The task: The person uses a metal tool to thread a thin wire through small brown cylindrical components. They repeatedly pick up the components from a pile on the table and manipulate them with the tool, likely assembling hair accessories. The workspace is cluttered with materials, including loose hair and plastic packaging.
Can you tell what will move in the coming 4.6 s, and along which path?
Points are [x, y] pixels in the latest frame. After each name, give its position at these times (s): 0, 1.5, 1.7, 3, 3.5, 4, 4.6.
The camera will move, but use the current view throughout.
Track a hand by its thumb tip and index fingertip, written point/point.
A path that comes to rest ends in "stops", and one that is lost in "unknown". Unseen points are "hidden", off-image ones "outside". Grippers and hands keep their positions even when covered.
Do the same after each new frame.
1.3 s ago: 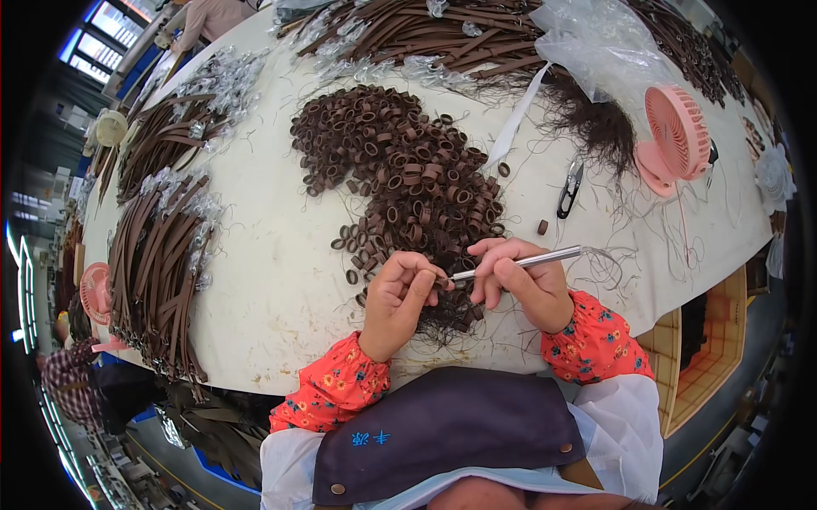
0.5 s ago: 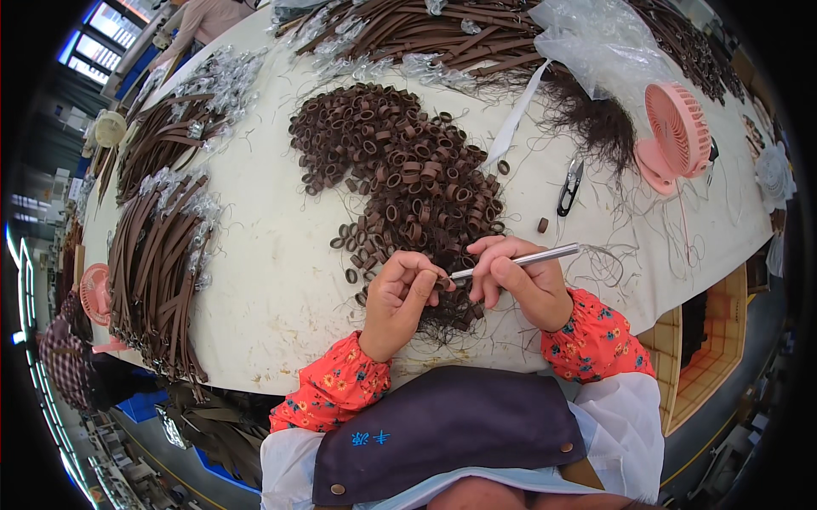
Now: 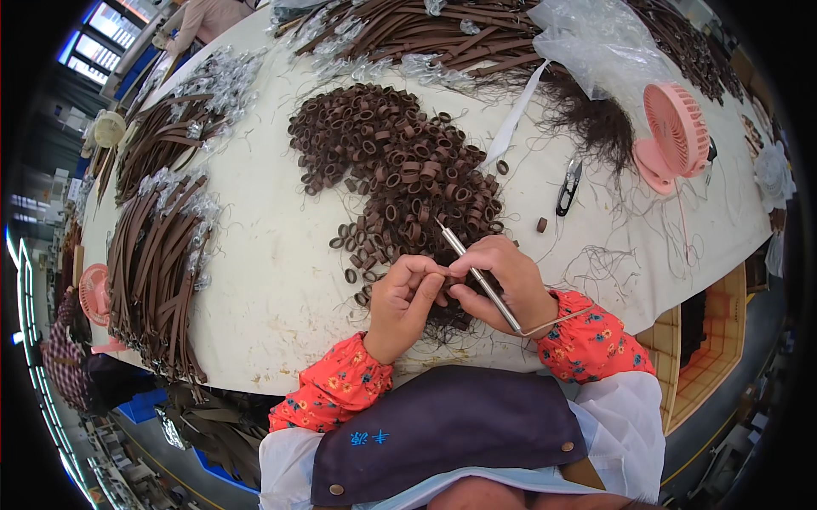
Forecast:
silver pen-shaped metal tool: [483, 279] [518, 256] [516, 258] [505, 260] [500, 268] [511, 252] [516, 268]
small brown leather loop: [448, 279] [446, 286] [446, 288] [463, 266] [456, 275] [429, 263] [432, 269]
left hand: [436, 276]/[441, 270] [431, 278]/[433, 275] [432, 279]/[434, 276] [430, 274]/[427, 261] [450, 289]/[450, 269] [419, 262]/[422, 259] [425, 269]/[426, 267]
right hand: [462, 287]/[463, 267] [497, 260]/[480, 272] [494, 262]/[478, 274] [472, 275]/[474, 240] [467, 287]/[471, 253] [491, 251]/[479, 228] [496, 272]/[477, 274]

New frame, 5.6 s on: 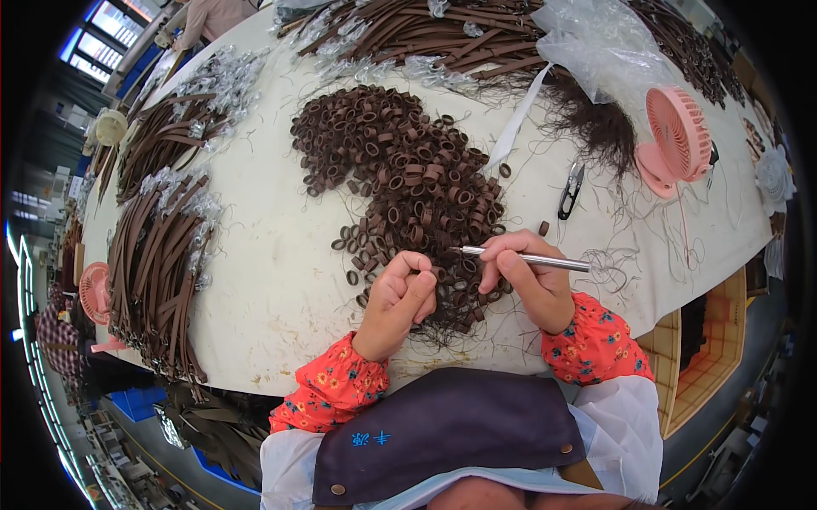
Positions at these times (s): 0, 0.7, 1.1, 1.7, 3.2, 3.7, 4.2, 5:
silver pen-shaped metal tool: [525, 258] [492, 280] [492, 275] [519, 263] [533, 246] [516, 258] [487, 278] [493, 282]
small brown leather loop: [434, 273] [452, 282] [451, 285] [441, 275] hidden hidden hidden hidden
small brown leather loop: hidden hidden hidden hidden hidden [415, 267] [441, 281] [453, 279]
left hand: [429, 272]/[430, 272] [451, 300]/[442, 255] [443, 289]/[442, 287] [434, 277]/[435, 281] [423, 281]/[427, 273] [407, 265]/[405, 257] [439, 288]/[432, 272] [446, 289]/[450, 264]
right hand: [505, 259]/[487, 256] [467, 292]/[467, 267] [467, 293]/[464, 261] [501, 264]/[484, 271] [518, 243]/[497, 244] [493, 257]/[481, 247] [458, 303]/[457, 273] [467, 286]/[462, 276]

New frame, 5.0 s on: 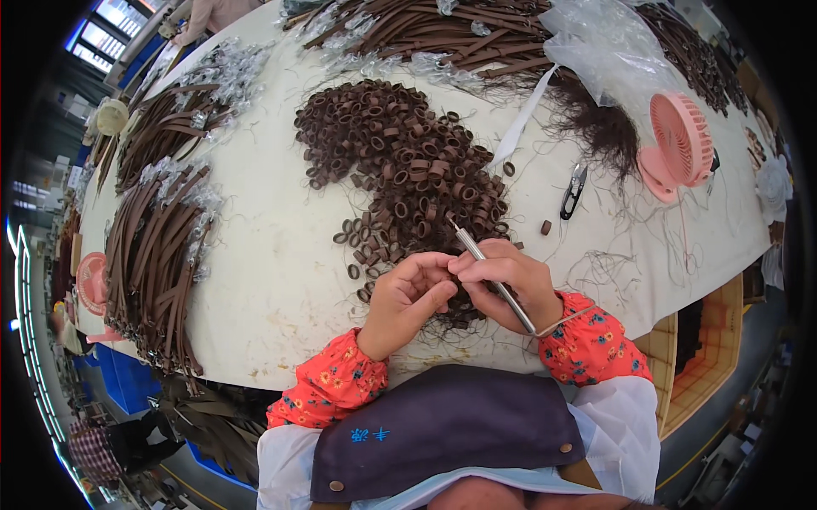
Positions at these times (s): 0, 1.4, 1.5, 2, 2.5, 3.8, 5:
silver pen-shaped metal tool: [495, 279] [490, 283] [490, 282] [489, 282] [509, 265] [520, 260] [494, 280]
left hand: [448, 285]/[452, 260] [445, 283]/[447, 270] [445, 279]/[447, 269] [444, 279]/[446, 273] stops
right hand: [469, 283]/[466, 272] [473, 280]/[465, 268] [474, 281]/[466, 266] [470, 282]/[464, 272] [487, 271]/[478, 249] [500, 263]/[483, 277] [471, 286]/[468, 264]

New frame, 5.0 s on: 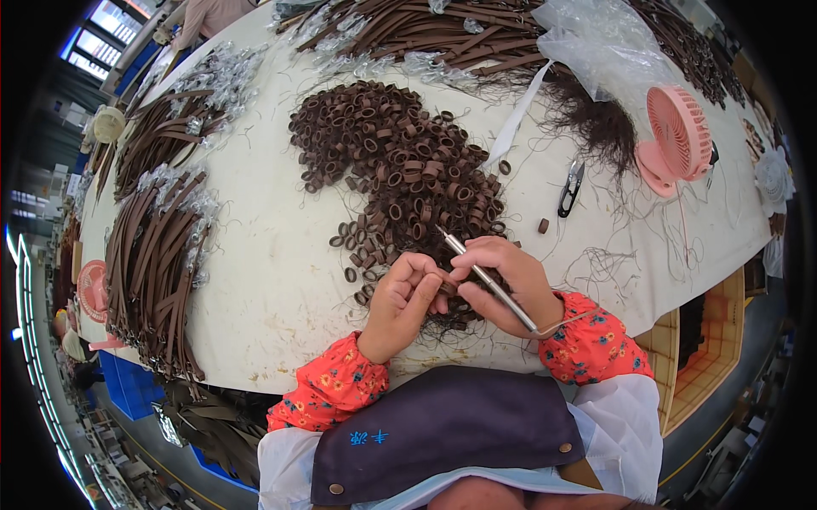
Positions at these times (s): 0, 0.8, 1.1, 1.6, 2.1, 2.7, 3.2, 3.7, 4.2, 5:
silver pen-shaped metal tool: [490, 280] [518, 265] [498, 279] [496, 269] [526, 262] [518, 273] [517, 278] [519, 281] [524, 275] [534, 262]
left hand: [434, 276]/[437, 272] [431, 274]/[433, 273] [432, 275]/[435, 271] [449, 289]/[445, 278] [437, 276]/[436, 278] [436, 276]/[436, 276] [435, 275]/[438, 275] [433, 275]/[436, 278] [427, 270]/[434, 270] [426, 273]/[426, 258]
right hand: [468, 287]/[464, 265] [493, 271]/[474, 280] [465, 294]/[465, 269] [466, 282]/[464, 248] [506, 261]/[489, 272] [494, 275]/[480, 277] [492, 279]/[480, 284] [489, 284]/[479, 287] [496, 276]/[485, 281] [512, 257]/[491, 260]

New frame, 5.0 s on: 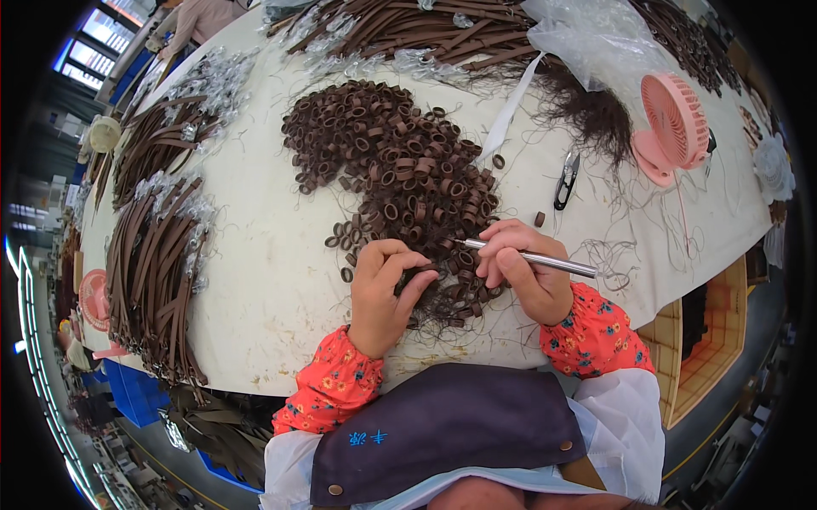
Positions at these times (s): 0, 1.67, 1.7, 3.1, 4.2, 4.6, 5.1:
silver pen-shaped metal tool: [530, 256] [485, 283] [485, 283] [495, 268] [488, 272] [526, 247] [521, 251]
small brown leather loop: hidden [447, 281] [447, 281] [459, 268] [448, 273] stops
left hand: [422, 270]/[421, 256] [437, 281]/[441, 273] [436, 280]/[440, 272] [450, 274]/[454, 258] [439, 271]/[442, 266] [432, 268]/[436, 264] [432, 270]/[436, 265]
right hand: [506, 252]/[486, 256] [458, 282]/[457, 271] [458, 282]/[456, 271] [470, 272]/[466, 255] [464, 276]/[461, 257] [511, 246]/[491, 261] [501, 252]/[486, 267]

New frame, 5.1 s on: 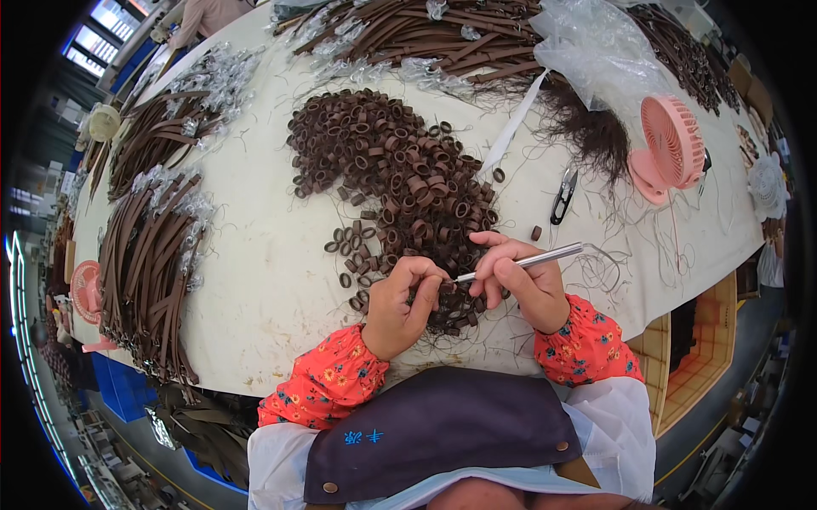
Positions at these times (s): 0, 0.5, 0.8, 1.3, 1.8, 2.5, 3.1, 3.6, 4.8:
silver pen-shaped metal tool: [520, 264] [523, 261] [487, 282] [491, 280] [486, 283] [518, 260] [515, 262] [516, 260] [523, 260]
small brown leather loop: [447, 287] [445, 285] [449, 284] [447, 276] [451, 281] [445, 284] [444, 284] [442, 283] [435, 265]
left hand: [431, 279]/[435, 274] [430, 277]/[432, 274] [439, 278]/[438, 271] [437, 274]/[438, 254] [441, 280]/[444, 275] [431, 272]/[432, 271] [431, 274]/[433, 271] [429, 272]/[431, 269] [428, 266]/[428, 266]
right hand: [501, 265]/[485, 278] [496, 268]/[486, 269] [463, 289]/[463, 263] [477, 276]/[473, 260] [469, 284]/[465, 268] [502, 261]/[484, 271] [497, 264]/[478, 272] [498, 262]/[479, 267] [507, 259]/[488, 263]

